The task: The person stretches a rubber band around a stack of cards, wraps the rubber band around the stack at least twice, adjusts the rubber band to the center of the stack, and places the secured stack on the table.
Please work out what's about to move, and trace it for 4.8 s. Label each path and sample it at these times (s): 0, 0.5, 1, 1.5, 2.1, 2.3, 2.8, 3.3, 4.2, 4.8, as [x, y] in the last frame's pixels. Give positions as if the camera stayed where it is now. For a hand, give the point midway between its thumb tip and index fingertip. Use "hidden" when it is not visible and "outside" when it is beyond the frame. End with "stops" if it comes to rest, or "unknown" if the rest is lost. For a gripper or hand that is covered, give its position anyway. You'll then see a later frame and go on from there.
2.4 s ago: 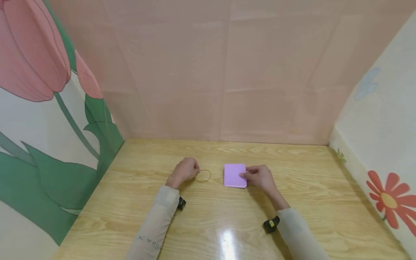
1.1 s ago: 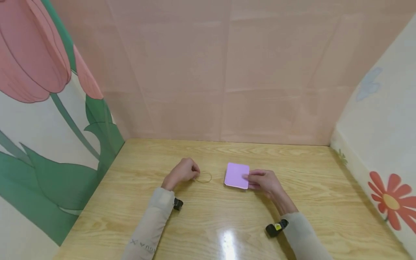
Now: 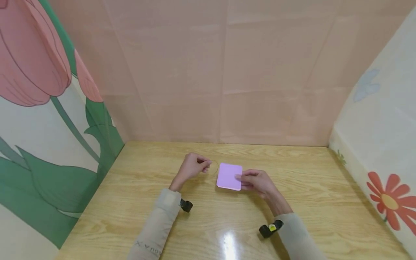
yellow rubber band: [211, 168] [215, 167] [213, 174] [218, 168] [222, 165] [222, 165] [223, 166] [220, 167] [223, 169] [225, 173]
left hand: [219, 163] [221, 162] [223, 164] [224, 172] [224, 175] [224, 176] [225, 181] [224, 184] [225, 189] [236, 193]

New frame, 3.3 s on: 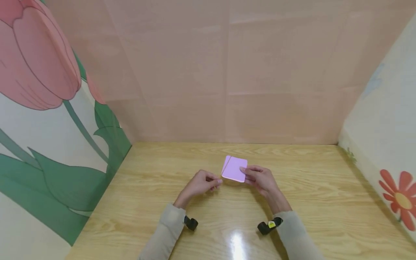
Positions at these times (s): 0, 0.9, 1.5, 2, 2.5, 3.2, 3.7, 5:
stack of purple cards: [235, 168] [236, 168] [236, 171] [237, 169] [239, 166] [234, 166] [228, 174] [228, 181]
yellow rubber band: [226, 167] [228, 168] [231, 172] [233, 171] [231, 166] [226, 165] [220, 173] [220, 181]
left hand: [229, 184] [230, 189] [241, 193] [244, 179] [238, 182] [228, 173] [227, 174] [227, 170]
right hand: [250, 169] [252, 169] [250, 171] [252, 169] [254, 166] [249, 167] [244, 175] [246, 182]

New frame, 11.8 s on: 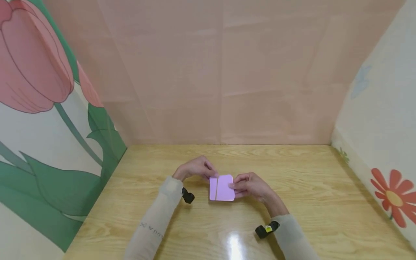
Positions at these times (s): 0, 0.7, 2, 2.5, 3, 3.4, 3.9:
stack of purple cards: [222, 188] [225, 187] [225, 179] [226, 179] [225, 180] [223, 175] [224, 171]
yellow rubber band: [216, 188] [221, 187] [222, 179] [222, 179] [221, 179] [220, 175] [219, 172]
right hand: [238, 187] [241, 188] [242, 180] [243, 179] [241, 180] [237, 180] [222, 185]

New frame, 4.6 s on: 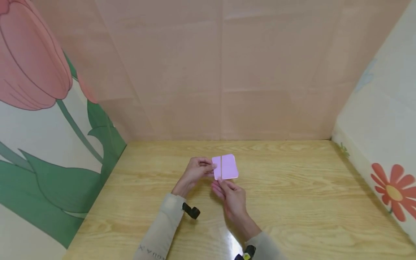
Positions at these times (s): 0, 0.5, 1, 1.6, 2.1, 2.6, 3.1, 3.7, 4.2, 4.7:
stack of purple cards: [225, 167] [223, 166] [223, 166] [221, 167] [220, 168] [219, 168] [220, 174] [222, 176] [222, 180] [222, 184]
yellow rubber band: [221, 168] [221, 166] [222, 167] [221, 167] [220, 168] [219, 169] [220, 174] [222, 176] [222, 180] [223, 184]
left hand: [223, 166] [221, 165] [221, 165] [219, 166] [218, 167] [217, 167] [218, 171] [220, 174] [225, 169] [229, 173]
right hand: [226, 179] [232, 176] [227, 179] [228, 179] [228, 180] [232, 179] [240, 169] [239, 173] [239, 176] [238, 180]

